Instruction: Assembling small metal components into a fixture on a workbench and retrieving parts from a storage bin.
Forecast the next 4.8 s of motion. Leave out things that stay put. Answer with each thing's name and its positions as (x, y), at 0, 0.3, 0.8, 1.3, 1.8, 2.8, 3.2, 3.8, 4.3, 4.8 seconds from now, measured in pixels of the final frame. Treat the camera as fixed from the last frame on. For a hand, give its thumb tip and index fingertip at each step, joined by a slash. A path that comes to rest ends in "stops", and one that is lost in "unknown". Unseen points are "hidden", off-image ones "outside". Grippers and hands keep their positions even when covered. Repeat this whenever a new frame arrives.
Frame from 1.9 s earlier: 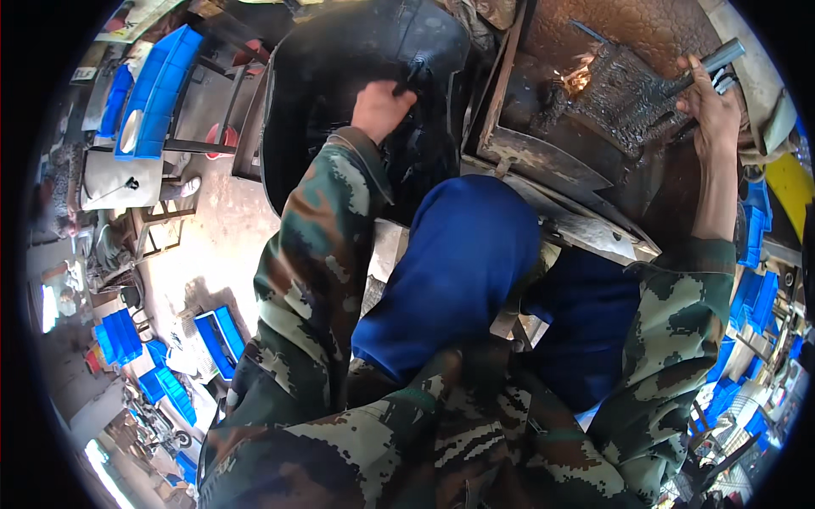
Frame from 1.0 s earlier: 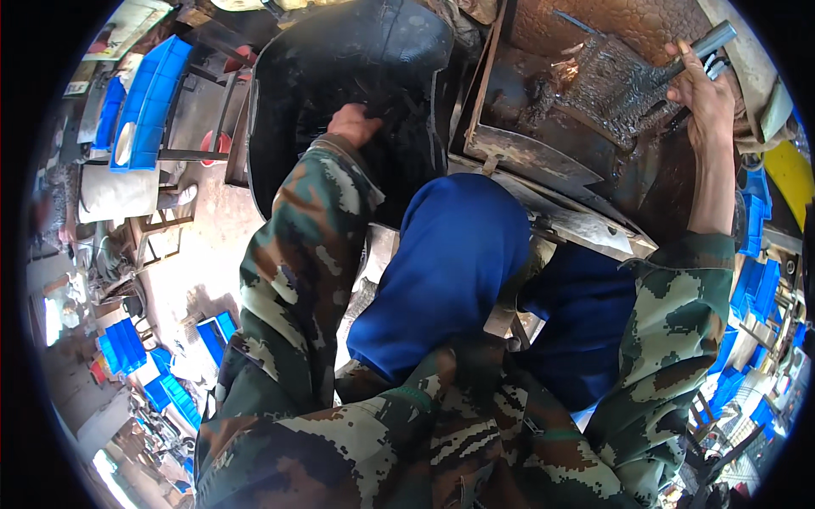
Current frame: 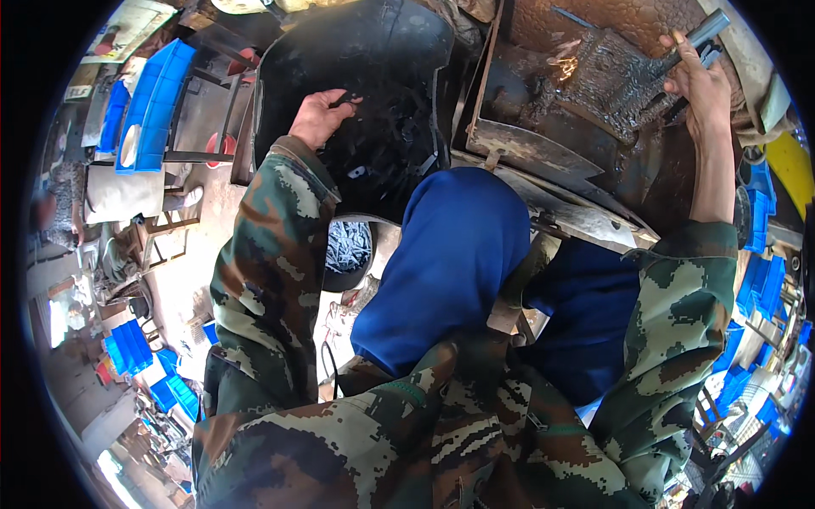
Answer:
hinged metal fixture with lever handle: (633, 83) (628, 81) (624, 79) (631, 82) (635, 78) (627, 76) (628, 97) (632, 86) (639, 107) (609, 174)
bundle of flat metal blanks: (707, 57) (701, 53) (696, 48) (703, 50) (702, 53) (686, 46) (679, 43) (691, 46) (696, 89) (690, 122)
flat metal blank: (573, 18) (568, 17) (564, 16) (571, 16) (574, 15) (613, 12) (618, 21) (627, 38) (634, 53) (635, 127)
flat metal blank: (344, 101) (329, 98) (380, 129) (405, 104) (368, 89) (693, 29) (701, 23) (648, 20) outside (654, 62)
flat metal blank: hidden hidden hidden hidden hidden hidden (677, 20) (643, 25) outside (629, 48)
left hand: (353, 110)/(360, 103) (336, 112)/(342, 104) (384, 136)/(390, 132) (413, 111)/(401, 94) (401, 113)/(393, 102) (601, 36)/(603, 31) (657, 34)/(662, 41) (628, 37)/(629, 42) (626, 22)/(610, 4) (612, 61)/(594, 60)
right hand: (680, 38)/(668, 34) (676, 35)/(663, 32) (675, 32)/(664, 29) (673, 36)/(666, 33) (673, 34)/(666, 30) (656, 25)/(654, 26) (655, 27)/(652, 33) (661, 27)/(659, 30) (659, 72)/(657, 71) (602, 238)/(591, 213)

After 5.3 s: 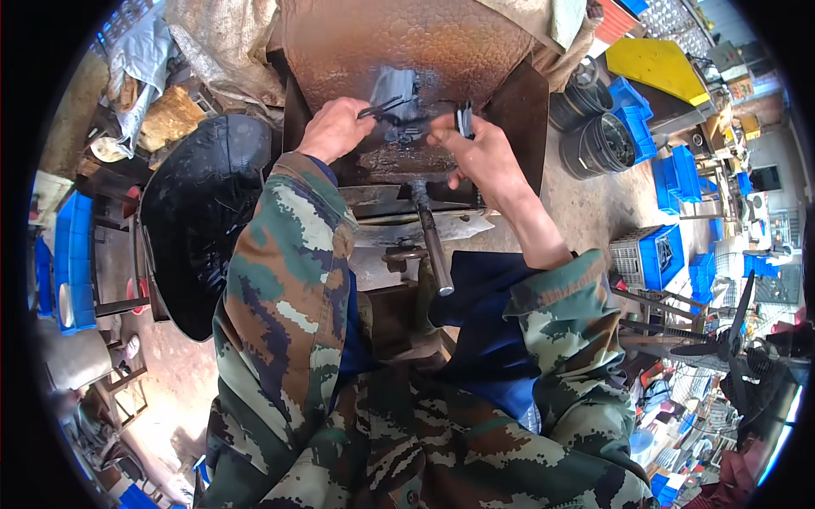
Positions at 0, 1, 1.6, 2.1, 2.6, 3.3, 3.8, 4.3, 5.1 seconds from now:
hinged metal fixture with lever handle: (418, 188) (418, 188) (418, 188) (421, 182) (418, 164) (426, 84) (432, 79) (429, 82) (404, 102)
bundle of flat metal blanks: (465, 122) (500, 117) (513, 127) hidden hidden (467, 27) (466, 24) (461, 24) hidden
flat metal blank: (405, 132) (449, 124) hidden hidden hidden hidden hidden hidden hidden
flat metal blank: (379, 111) (395, 123) (399, 130) (399, 130) (370, 99) (343, 70) stops
flat metal blank: (383, 103) (382, 116) (383, 107) (342, 70) (341, 51) (384, 51) (399, 55) (403, 61) (740, 360)
left hand: (368, 126)/(365, 121) (370, 133)/(376, 133) (372, 115)/(374, 114) (339, 85)/(343, 83) (339, 68)/(340, 71) (377, 68)/(378, 71) (389, 76)/(391, 78) (393, 82)/(395, 82) (653, 449)/(689, 394)
right hand: (437, 132)/(432, 132) (470, 110)/(463, 114) (499, 110)/(484, 119) (446, 222)/(427, 200) (436, 216)/(416, 191) (431, 32)/(433, 32) (429, 30)/(433, 31) (424, 27)/(431, 28) (410, 25)/(419, 29)

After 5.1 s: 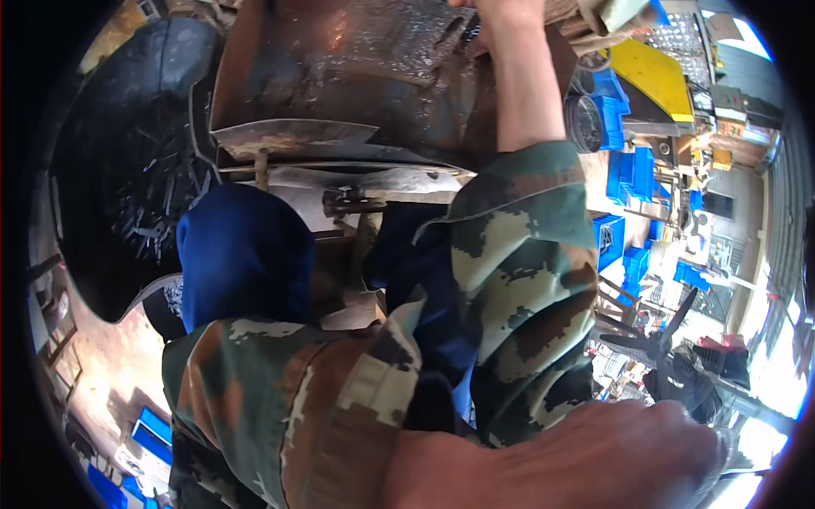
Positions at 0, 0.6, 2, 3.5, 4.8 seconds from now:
flat metal blank: (739, 472) (693, 472) (647, 486) outside outside
left hand: outside/(695, 479) outside/(662, 475) outside outside outside

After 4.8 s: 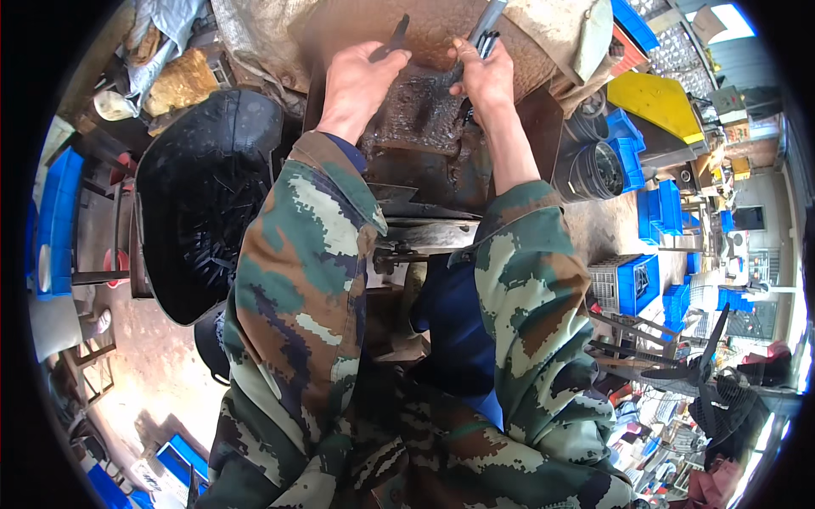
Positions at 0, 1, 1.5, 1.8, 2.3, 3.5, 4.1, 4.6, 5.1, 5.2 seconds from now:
hinged metal fixture with lever handle: (436, 102) (430, 197) (430, 197) (430, 197) (430, 197) (432, 191) (440, 113) (449, 98) (434, 102) (431, 102)
bundle of flat metal blanks: (486, 46) (471, 179) (513, 130) (516, 136) (540, 151) hidden (511, 63) (510, 43) (505, 39) (500, 39)
flat metal blank: hidden (407, 137) (466, 115) (462, 130) (487, 142) hidden hidden hidden hidden hidden
flat metal blank: (392, 41) (389, 121) (453, 101) (413, 103) (412, 131) hidden hidden (370, 64) stops
left hand: (400, 55)/(393, 56) (386, 133)/(385, 128) (458, 118)/(461, 131) (400, 103)/(402, 112) (387, 136)/(403, 132) (380, 106)/(369, 106) (415, 77)/(412, 77) (424, 83)/(421, 83) (239, 110)/(241, 111) (211, 143)/(212, 142)
right hand: (453, 41)/(459, 43) (453, 201)/(446, 191) (483, 119)/(478, 116) (488, 127)/(483, 128) (524, 132)/(510, 135) (443, 253)/(428, 224) (467, 58)/(477, 67) (472, 34)/(466, 37) stops

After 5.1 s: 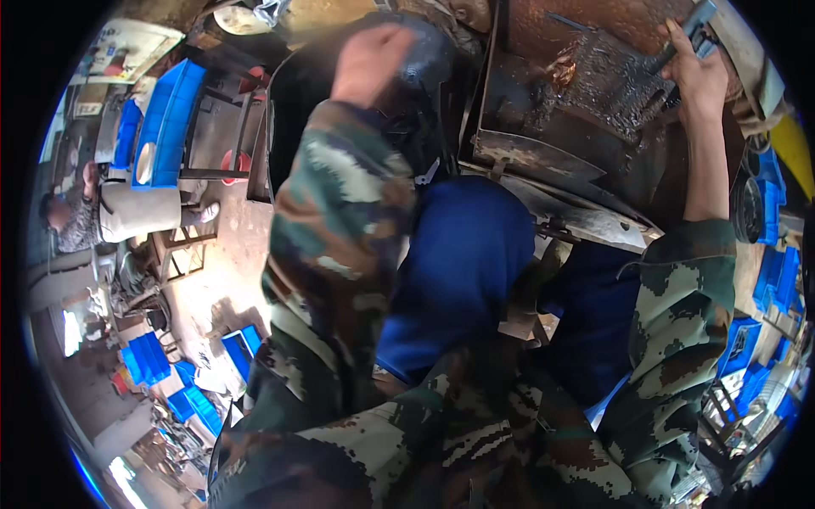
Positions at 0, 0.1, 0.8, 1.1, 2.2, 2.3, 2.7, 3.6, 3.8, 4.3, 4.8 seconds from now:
hinged metal fixture with lever handle: (627, 84) (623, 83) (622, 84) (624, 85) (625, 86) (623, 88) (640, 111) (635, 101) stops
small stack of flat metal blanks: hidden hidden (342, 130) (347, 116) (580, 18) (606, 23) (688, 50) (641, 51) (643, 53) (637, 51) hidden
left hand: (410, 33)/(410, 35) (370, 62)/(369, 61) (352, 132)/(344, 126) (335, 129)/(327, 122) (575, 15)/(575, 25) (631, 19)/(630, 27) (674, 50)/(672, 64) (624, 48)/(624, 72) (620, 39)/(625, 77) (614, 30)/(627, 68) (627, 37)/(636, 70)

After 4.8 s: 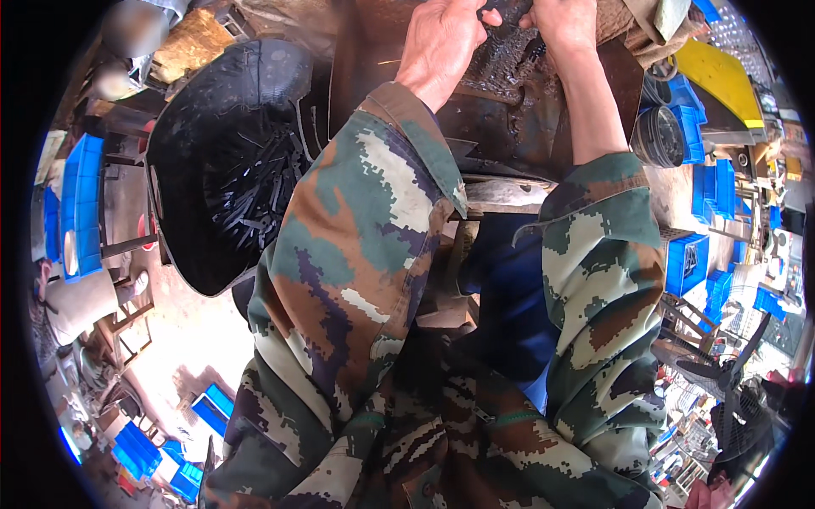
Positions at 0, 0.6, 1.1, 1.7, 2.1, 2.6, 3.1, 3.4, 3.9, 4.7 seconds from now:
left hand: outside/(488, 24) (485, 4)/(490, 28) (489, 11)/(486, 34) (493, 17)/(486, 37) (493, 18)/(487, 36) (492, 18)/(486, 37) (493, 19)/(486, 37) (497, 22)/(489, 40) (494, 18)/(486, 35) (503, 1)/(502, 14)

